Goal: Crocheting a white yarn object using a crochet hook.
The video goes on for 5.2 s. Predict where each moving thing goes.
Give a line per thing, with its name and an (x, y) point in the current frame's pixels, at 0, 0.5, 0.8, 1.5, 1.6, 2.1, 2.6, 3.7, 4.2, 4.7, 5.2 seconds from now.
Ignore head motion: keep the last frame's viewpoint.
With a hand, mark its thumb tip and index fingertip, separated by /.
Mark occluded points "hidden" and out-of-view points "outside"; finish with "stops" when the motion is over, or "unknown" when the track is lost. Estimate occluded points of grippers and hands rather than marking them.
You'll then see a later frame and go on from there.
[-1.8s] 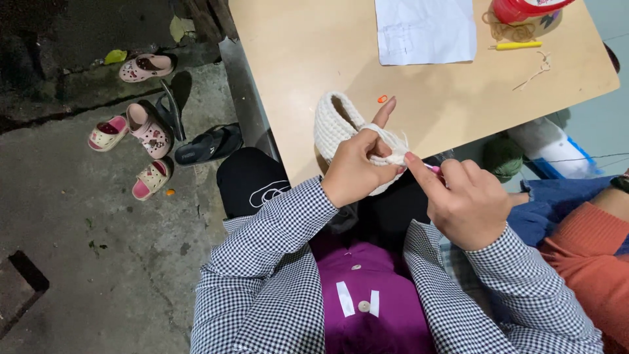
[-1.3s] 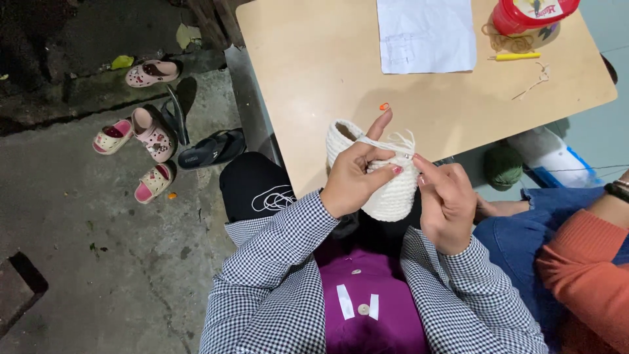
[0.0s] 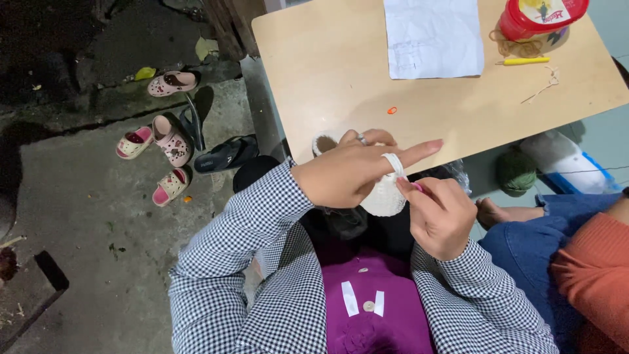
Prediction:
white crocheted piece: (369, 182) (363, 175) (362, 166) (360, 153) (360, 162) (360, 164) (367, 170) (380, 175) (377, 158) (375, 156) (379, 161)
pink crochet hook: (417, 187) (416, 186) (415, 186) (414, 185) (415, 186) (417, 187) (421, 196) (462, 189) (449, 190) (457, 185) (455, 188)
left hand: (370, 177)/(431, 143) (388, 175)/(438, 160) (374, 187)/(400, 151) (383, 190)/(379, 124) (383, 189)/(379, 124) (385, 192)/(385, 124) (388, 204)/(395, 131) (392, 184)/(404, 181) (425, 209)/(410, 125) (416, 178)/(424, 148) (410, 180)/(392, 164)
right hand: (412, 185)/(402, 190) (408, 186)/(403, 188) (406, 183)/(400, 176) (406, 187)/(412, 176) (406, 185)/(407, 175) (413, 190)/(407, 177) (414, 199)/(410, 184) (468, 202)/(429, 178) (455, 199)/(430, 167) (460, 184)/(427, 165) (454, 194)/(421, 169)

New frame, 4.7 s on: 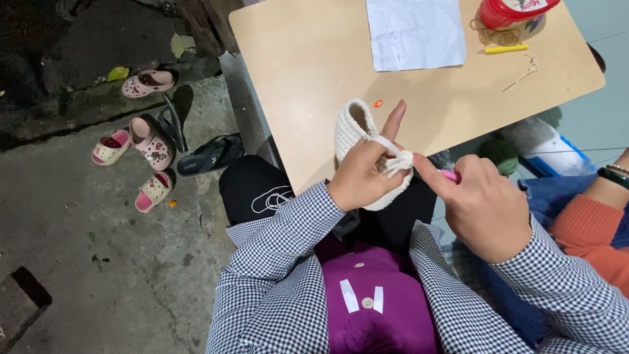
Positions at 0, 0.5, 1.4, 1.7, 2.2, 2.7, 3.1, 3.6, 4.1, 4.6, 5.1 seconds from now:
white crocheted piece: (366, 149) (370, 155) (369, 151) (369, 159) (364, 160) (364, 160) (366, 154) (365, 154) (367, 158) (365, 169) (368, 155)
pink crochet hook: (448, 175) (446, 178) hidden hidden hidden hidden (432, 184) (434, 189) (418, 190) hidden hidden
left hand: (407, 171)/(413, 139) (401, 173)/(383, 157) (408, 182)/(404, 111) (405, 195)/(382, 108) (402, 206)/(394, 124) (397, 205)/(408, 126) (393, 180)/(430, 114) (387, 183)/(440, 132) (384, 186)/(420, 130) (366, 175)/(412, 152) (400, 177)/(397, 169)
right hand: (451, 174)/(417, 157) (446, 185)/(413, 162) (416, 184)/(416, 167) (410, 193)/(414, 184) (411, 200)/(416, 190) (416, 200)/(421, 193) (438, 186)/(441, 184) (447, 189)/(444, 186) (416, 190)/(402, 167) (430, 194)/(405, 178) (423, 184)/(400, 166)

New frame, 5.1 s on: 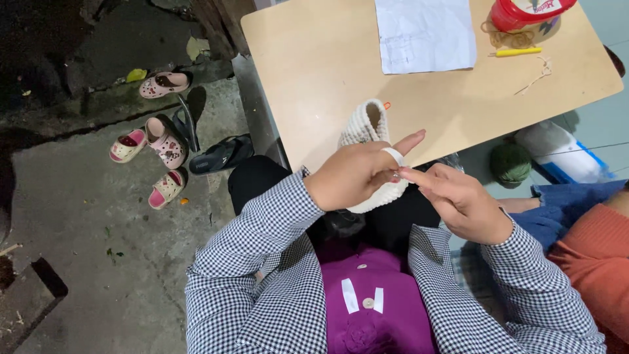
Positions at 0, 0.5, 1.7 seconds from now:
white crocheted piece: (371, 157) (369, 151) (396, 181)
left hand: (403, 179)/(400, 172) (393, 170)/(411, 147) (379, 174)/(406, 150)
right hand: (428, 188)/(405, 169) (421, 182)/(405, 158) (414, 180)/(402, 165)

